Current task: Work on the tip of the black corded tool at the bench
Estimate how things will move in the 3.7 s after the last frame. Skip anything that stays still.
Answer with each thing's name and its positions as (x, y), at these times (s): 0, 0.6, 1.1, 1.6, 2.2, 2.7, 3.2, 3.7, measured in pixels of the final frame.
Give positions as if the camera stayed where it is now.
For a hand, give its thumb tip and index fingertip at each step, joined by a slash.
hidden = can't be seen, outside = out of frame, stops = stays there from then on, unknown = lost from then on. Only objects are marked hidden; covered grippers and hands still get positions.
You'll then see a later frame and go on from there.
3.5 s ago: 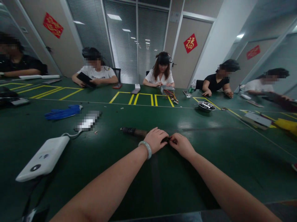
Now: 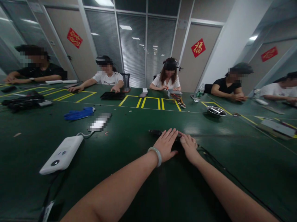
black corded electric screwdriver: (173, 137) (152, 136) stops
left hand: (178, 151)/(178, 132) (174, 145)/(173, 137) (173, 146)/(174, 138) (174, 145)/(176, 144) stops
right hand: (181, 141)/(176, 133) (188, 161)/(191, 158) (188, 144)/(187, 144) (184, 146)/(184, 145) (182, 147)/(182, 148) (180, 147)/(181, 148) (180, 146)/(181, 149) (179, 145)/(178, 144)

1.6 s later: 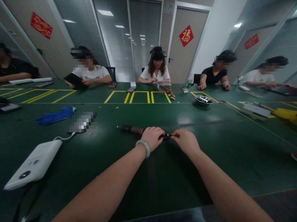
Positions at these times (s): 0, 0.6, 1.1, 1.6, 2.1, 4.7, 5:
black corded electric screwdriver: (142, 131) (141, 131) (140, 131) (140, 131) (141, 131) (218, 133) (219, 134)
left hand: (163, 137)/(164, 136) (162, 138)/(164, 136) (162, 138)/(164, 137) (163, 137)/(164, 137) (163, 137)/(164, 136) (165, 148)/(167, 135) (166, 148)/(167, 135)
right hand: (173, 137)/(172, 136) (170, 138)/(171, 139) (168, 138)/(169, 139) (168, 138)/(169, 140) (168, 136)/(167, 136) (217, 120)/(219, 117) (228, 125)/(231, 132)

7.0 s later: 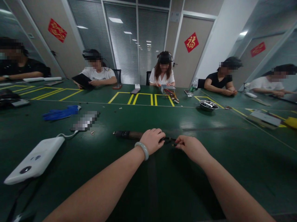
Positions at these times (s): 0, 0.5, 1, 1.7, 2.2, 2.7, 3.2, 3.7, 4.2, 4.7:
right hand: (178, 146)/(176, 144) (178, 147)/(177, 147) (175, 143)/(173, 143) (170, 142)/(170, 143) (170, 142)/(169, 142) (170, 141)/(170, 140) (170, 141)/(170, 142) (169, 141)/(169, 141) (170, 140)/(170, 140) (169, 140)/(167, 139)

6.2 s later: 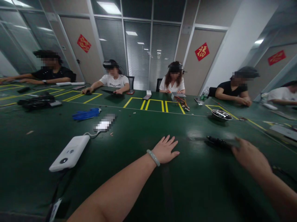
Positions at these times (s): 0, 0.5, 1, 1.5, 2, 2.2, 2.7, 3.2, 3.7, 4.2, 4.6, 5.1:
black corded electric screwdriver: (231, 147) (236, 149) (237, 151) (215, 144) (161, 140) stops
left hand: (180, 153)/(179, 142) (177, 161)/(184, 148) unknown
right hand: (223, 143)/(224, 135) (164, 159)/(158, 148) (252, 148)/(252, 145) (228, 141)/(225, 146) (177, 145)/(181, 134) (190, 157)/(195, 148) (196, 148)/(197, 150) (191, 153)/(191, 153) (188, 153)/(188, 154) (186, 153)/(186, 154) (186, 152)/(185, 153) (185, 151)/(185, 151)

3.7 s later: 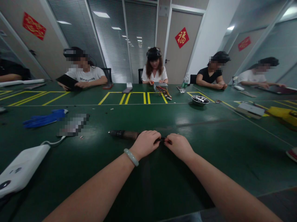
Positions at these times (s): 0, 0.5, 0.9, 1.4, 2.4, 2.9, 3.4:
black corded electric screwdriver: (136, 135) (135, 135) (135, 136) (134, 136) (185, 135) (211, 135) (211, 135)
left hand: (159, 141)/(160, 140) (159, 141)/(160, 141) (159, 142)/(159, 143) (159, 141)/(159, 142) (160, 143)/(162, 135) (160, 145)/(161, 134) (156, 147)/(162, 136)

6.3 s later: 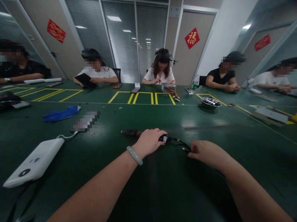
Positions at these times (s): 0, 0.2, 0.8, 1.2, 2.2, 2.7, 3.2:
left hand: (165, 144)/(167, 134) (162, 144)/(165, 135) (171, 144)/(171, 141) stops
right hand: (190, 155)/(194, 153) (188, 155)/(190, 157) (181, 140)/(180, 140) (180, 143)/(179, 144) (177, 145)/(177, 145) stops

